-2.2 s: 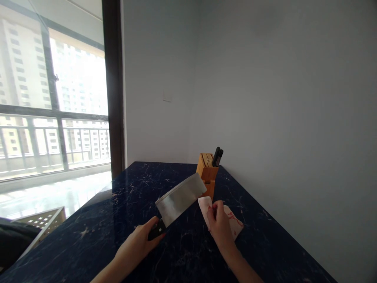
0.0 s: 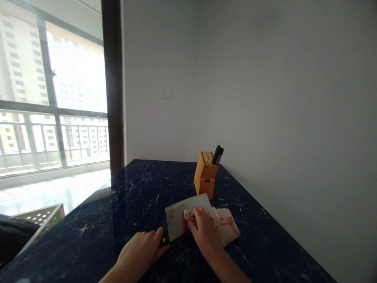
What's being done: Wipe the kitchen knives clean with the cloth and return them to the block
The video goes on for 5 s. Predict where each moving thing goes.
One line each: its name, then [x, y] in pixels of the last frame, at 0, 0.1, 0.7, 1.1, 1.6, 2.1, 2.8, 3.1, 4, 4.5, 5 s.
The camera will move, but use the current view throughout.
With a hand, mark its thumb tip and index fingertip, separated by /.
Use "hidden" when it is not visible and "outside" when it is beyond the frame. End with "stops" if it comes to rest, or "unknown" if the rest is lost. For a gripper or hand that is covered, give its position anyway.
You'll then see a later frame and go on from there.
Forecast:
pale pink cloth with red pattern: [221, 223] [220, 223] [223, 223] [223, 225] [225, 225] [222, 226] [228, 231] [230, 230] [222, 231] [231, 232] [232, 232]
left hand: [169, 243]/[161, 240] [169, 243]/[161, 240] [165, 235]/[156, 236] [172, 240]/[163, 243] [171, 241]/[161, 243] [170, 243]/[161, 242] [171, 245]/[162, 243] stops
right hand: [191, 219]/[191, 221] [190, 221]/[188, 223] [199, 216]/[196, 214] [192, 215]/[189, 218] [194, 212]/[190, 213] [190, 219]/[184, 217] [194, 210]/[190, 208] [195, 209]/[190, 205] [186, 222]/[177, 211] [196, 214]/[190, 206] [198, 214]/[193, 211]

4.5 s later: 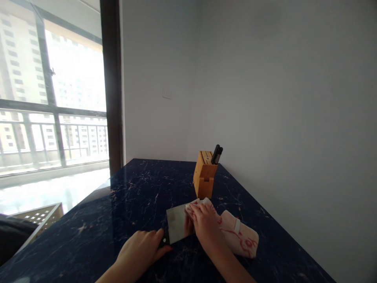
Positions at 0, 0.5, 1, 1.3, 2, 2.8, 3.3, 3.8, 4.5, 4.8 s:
pale pink cloth with red pattern: [229, 231] [230, 231] [230, 232] [221, 230] [223, 233] [223, 232] [229, 230] [232, 233] [225, 234] [222, 232]
right hand: [194, 213]/[189, 205] [197, 213]/[191, 210] [199, 212]/[194, 209] [188, 231]/[182, 227] [188, 242]/[183, 237] [189, 241]/[182, 237] [197, 217]/[191, 208] [200, 206]/[198, 209] [189, 213]/[183, 208] [183, 224]/[177, 209]

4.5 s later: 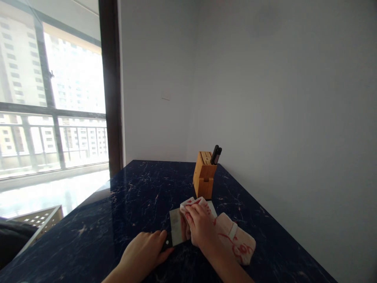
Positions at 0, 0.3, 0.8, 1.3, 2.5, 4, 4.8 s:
steel cleaver with black handle: [178, 226] [175, 228] [175, 231] [173, 237] [173, 218] [177, 220] [173, 218]
right hand: [189, 213]/[183, 209] [183, 225]/[177, 210] [181, 226]/[174, 210] [179, 228]/[170, 214] [181, 236]/[177, 237] [177, 245]/[176, 247] [178, 235]/[171, 230]

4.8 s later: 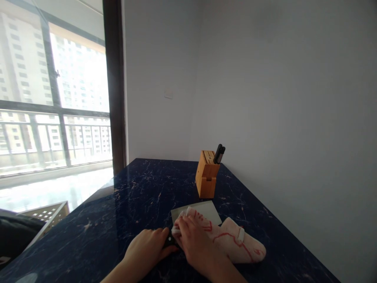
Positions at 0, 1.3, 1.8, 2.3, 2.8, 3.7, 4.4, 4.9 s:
steel cleaver with black handle: [176, 216] [178, 231] [176, 234] [179, 218] [180, 217] [180, 221] [177, 233] [176, 236]
pale pink cloth with red pattern: [224, 237] [225, 238] [225, 239] [228, 243] [229, 244] [231, 247] [222, 237] [221, 236]
right hand: [181, 233]/[174, 228] [183, 221]/[177, 211] [181, 226]/[175, 228] [182, 237]/[180, 242] [181, 237]/[178, 239] [191, 231]/[185, 229] [181, 230]/[172, 214] [181, 230]/[171, 215]

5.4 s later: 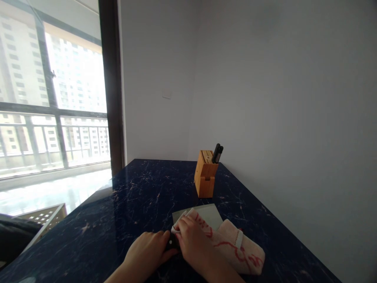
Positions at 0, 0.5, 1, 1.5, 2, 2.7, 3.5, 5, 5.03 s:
steel cleaver with black handle: [177, 217] [179, 218] [179, 222] [178, 233] [185, 226] [187, 226] [181, 226] [187, 224] [187, 224]
pale pink cloth with red pattern: [224, 241] [227, 244] [230, 245] [224, 237] [239, 240] [247, 242] [237, 242] [258, 246] [258, 246]
right hand: [180, 234]/[174, 234] [183, 237]/[178, 238] [188, 229]/[184, 229] [184, 228]/[174, 217] [201, 208]/[196, 203] [210, 204]/[206, 202] [193, 223]/[187, 226] [219, 215]/[217, 214] [219, 215]/[217, 214]

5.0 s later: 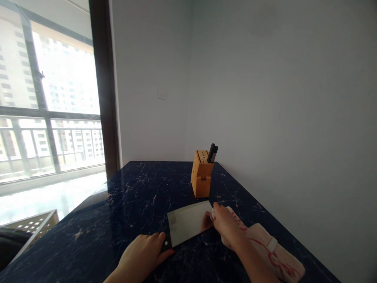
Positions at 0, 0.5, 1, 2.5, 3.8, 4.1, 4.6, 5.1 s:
steel cleaver with black handle: [183, 225] [184, 226] [184, 227] [182, 228] [176, 227] [182, 226] [181, 225] [167, 193]
pale pink cloth with red pattern: [253, 242] [252, 240] hidden [239, 234] [230, 239] [237, 241] [251, 243] [243, 243]
left hand: [173, 247]/[163, 246] [173, 250]/[163, 247] [173, 250]/[163, 247] [173, 249]/[163, 247] [173, 249]/[163, 247] [174, 247]/[163, 247] [170, 245]/[161, 246] [158, 214]/[159, 228]
right hand: [216, 214]/[213, 213] [212, 205]/[210, 206] unknown

